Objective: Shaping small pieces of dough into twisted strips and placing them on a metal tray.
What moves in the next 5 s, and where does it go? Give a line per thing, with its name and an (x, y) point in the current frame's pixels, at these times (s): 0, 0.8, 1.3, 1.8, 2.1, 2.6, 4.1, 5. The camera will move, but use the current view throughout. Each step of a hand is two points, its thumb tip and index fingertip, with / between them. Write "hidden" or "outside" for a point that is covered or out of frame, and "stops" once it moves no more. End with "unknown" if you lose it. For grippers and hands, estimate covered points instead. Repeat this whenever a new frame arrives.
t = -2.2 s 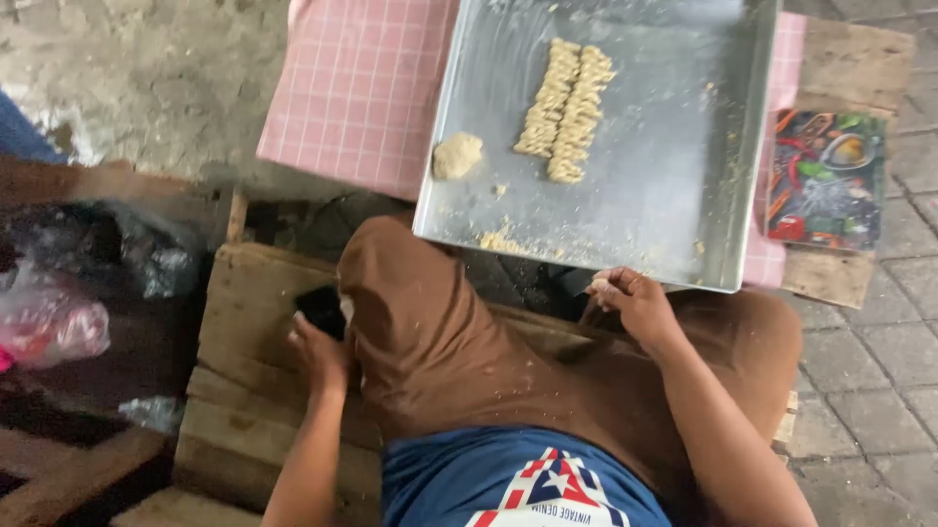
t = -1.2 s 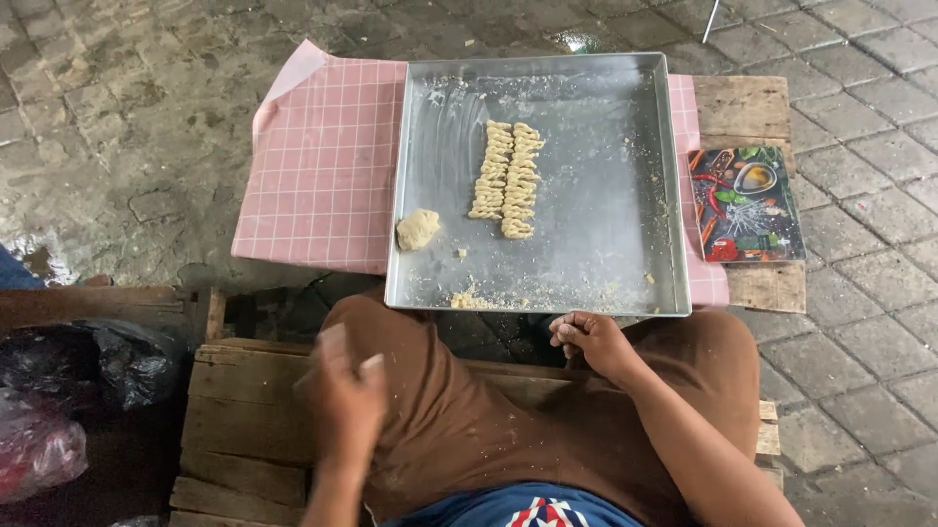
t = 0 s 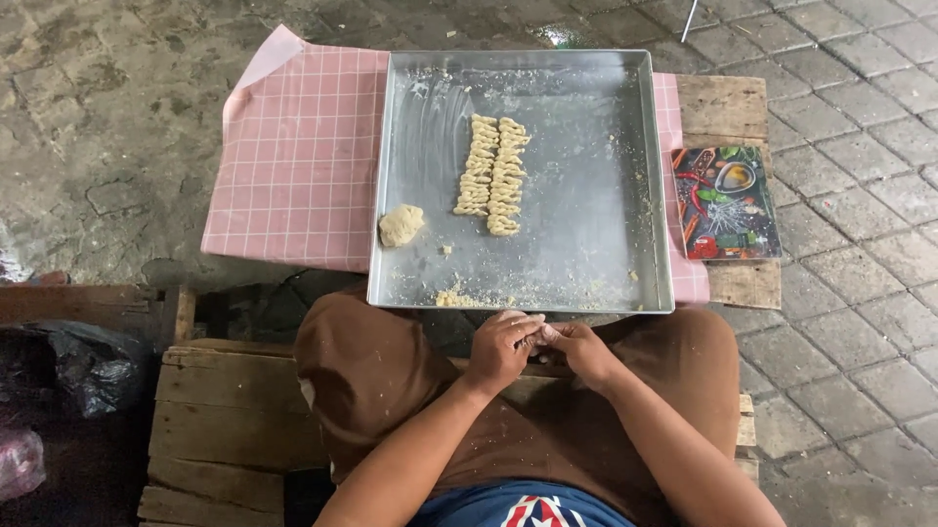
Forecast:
right hand: (535, 320)/(527, 343) (547, 322)/(532, 344) (544, 332)/(551, 341) (542, 326)/(533, 337) (541, 323)/(531, 337) (541, 324)/(527, 338) (541, 334)/(537, 336) (539, 331)/(527, 338)

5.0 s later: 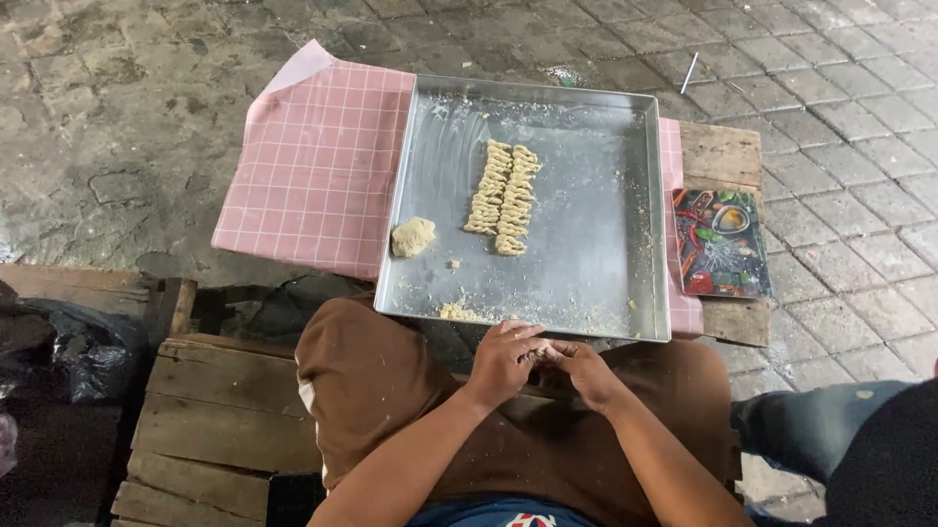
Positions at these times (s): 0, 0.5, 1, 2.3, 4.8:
left hand: (539, 347)/(546, 344) (542, 350)/(546, 344) (539, 352)/(548, 341) (545, 348)/(536, 352) (585, 352)/(585, 278)
right hand: (543, 349)/(530, 355) (546, 346)/(538, 356) (542, 345)/(540, 353) (542, 345)/(543, 363) (559, 376)/(562, 300)

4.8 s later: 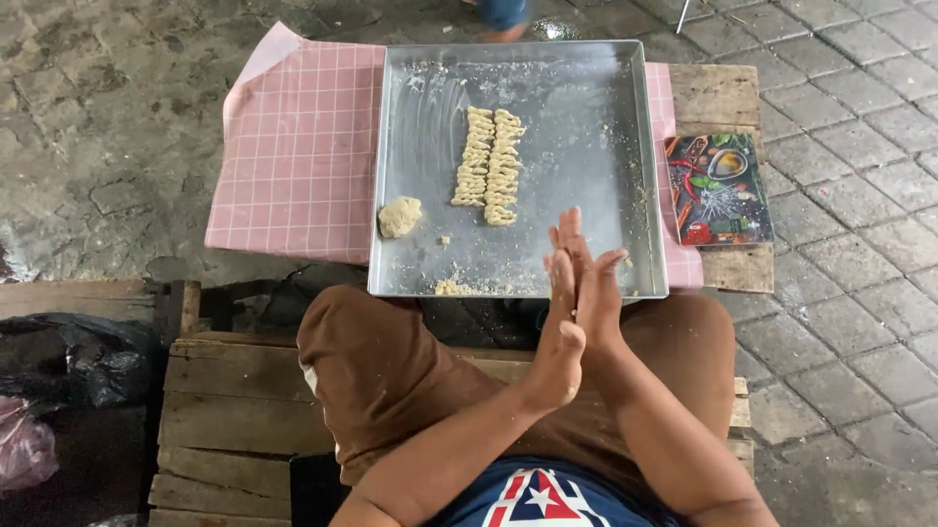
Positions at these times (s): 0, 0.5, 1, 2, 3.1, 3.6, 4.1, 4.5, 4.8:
small piece of dough: hidden hidden hidden hidden (545, 306) (573, 234) hidden hidden hidden
left hand: (559, 316)/(558, 242) (515, 283)/(516, 229) (563, 322)/(500, 275) (528, 295)/(531, 249) (548, 305)/(548, 292) (553, 241)/(556, 224) (480, 223)/(467, 197) (407, 202)/(372, 179) (409, 205)/(374, 180)
right hand: (541, 342)/(543, 266) (576, 330)/(552, 262) (578, 303)/(559, 251) (558, 304)/(544, 268) (557, 304)/(558, 297) (591, 237)/(594, 218) (559, 232)/(578, 205) (549, 251)/(579, 214) (545, 193)/(576, 167)

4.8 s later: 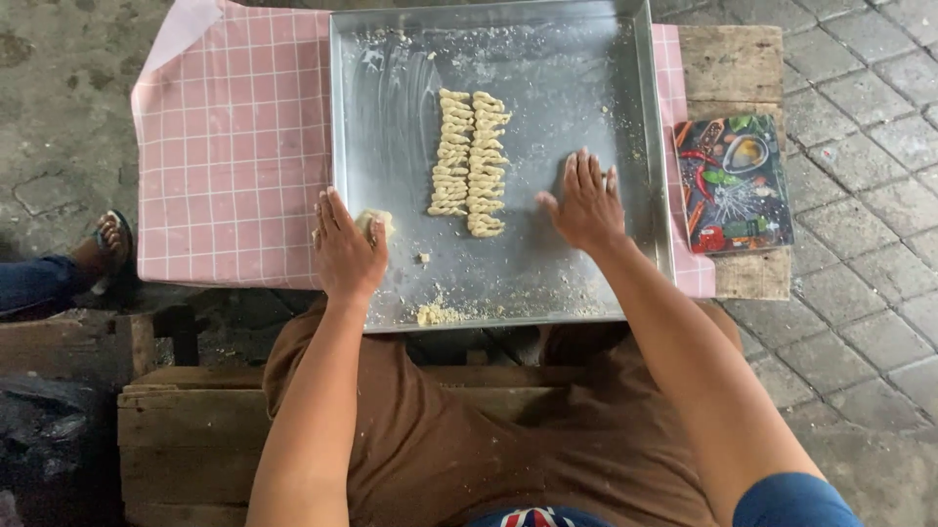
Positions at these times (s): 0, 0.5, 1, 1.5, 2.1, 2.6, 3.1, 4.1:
small piece of dough: hidden (589, 187) (576, 225) hidden hidden hidden hidden hidden
left hand: (377, 224)/(332, 195) (379, 223)/(331, 193) (432, 237)/(415, 204) (443, 239)/(422, 202) stops
right hand: (537, 197)/(571, 161) (608, 199)/(599, 166) (584, 224)/(573, 216) (521, 180)/(549, 134) (505, 238)/(539, 177) (507, 139)/(531, 87) (518, 186)/(547, 139) (511, 190)/(543, 139)

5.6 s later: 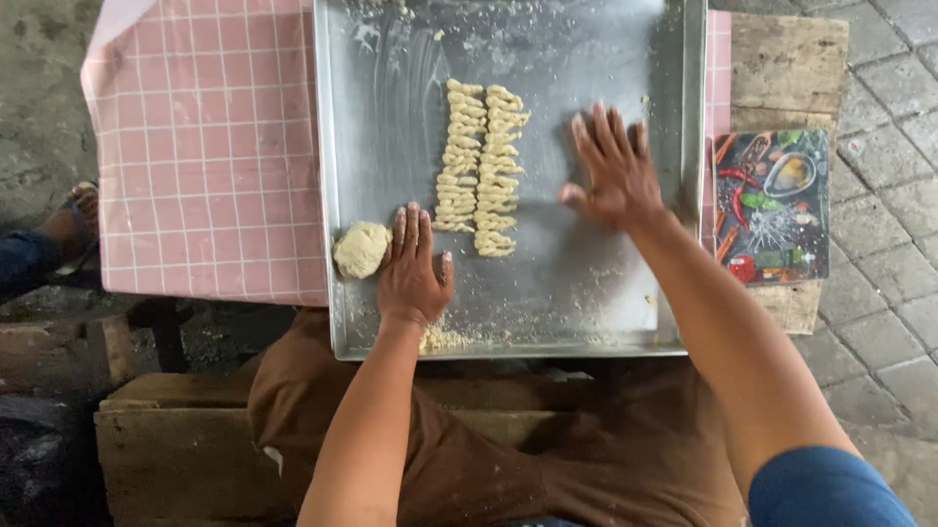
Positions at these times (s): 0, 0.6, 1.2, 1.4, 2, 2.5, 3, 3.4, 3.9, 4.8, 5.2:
small piece of dough: hidden hidden hidden hidden hidden hidden hidden hidden (585, 220) (583, 246) (582, 257)
right hand: (558, 203)/(575, 122) (540, 216)/(560, 134) (525, 235)/(548, 156) (518, 257)/(539, 182) (512, 228)/(534, 149) (545, 216)/(573, 156) (547, 198)/(573, 127) (550, 198)/(575, 126) (548, 209)/(575, 128) (548, 254)/(571, 176) (545, 272)/(567, 194)

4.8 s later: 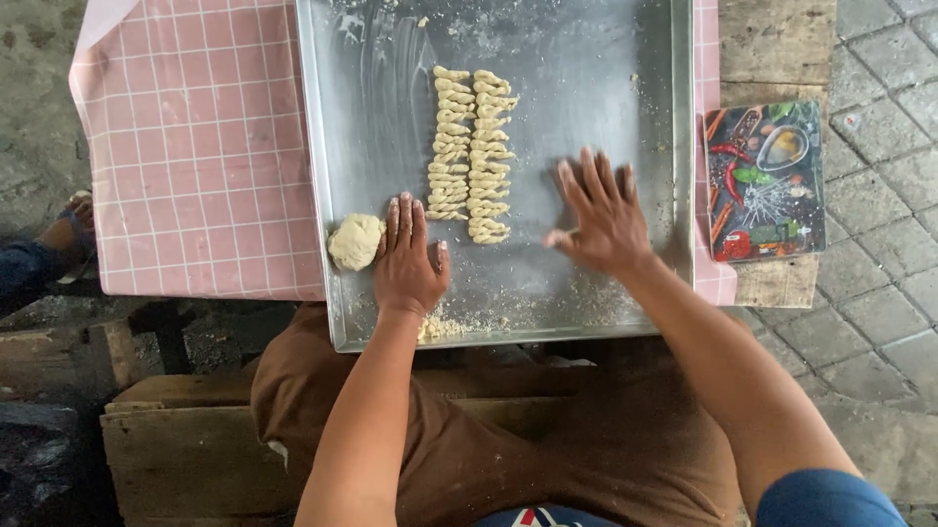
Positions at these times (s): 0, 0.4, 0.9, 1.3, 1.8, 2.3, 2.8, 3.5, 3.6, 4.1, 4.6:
small piece of dough: (576, 229) (575, 241) (567, 242) (562, 239) (558, 244) (567, 247) (556, 219) (568, 223) (572, 224) (578, 238) (577, 242)
left hand: (443, 248)/(418, 204) (442, 248)/(418, 204) (443, 248)/(418, 204) (443, 247)/(418, 203) (443, 248)/(418, 204) (443, 249)/(419, 204) (462, 240)/(451, 205) (569, 263)/(558, 218) (566, 270)/(556, 224) (571, 287)/(553, 238) (567, 295)/(544, 244)
right hand: (541, 238)/(562, 160) (538, 255)/(558, 178) (527, 260)/(548, 181) (520, 253)/(539, 176) (505, 260)/(524, 183) (497, 262)/(514, 190) (571, 197)/(576, 156) (569, 257)/(579, 203) (574, 258)/(584, 206) (577, 280)/(596, 228) (585, 283)/(607, 233)

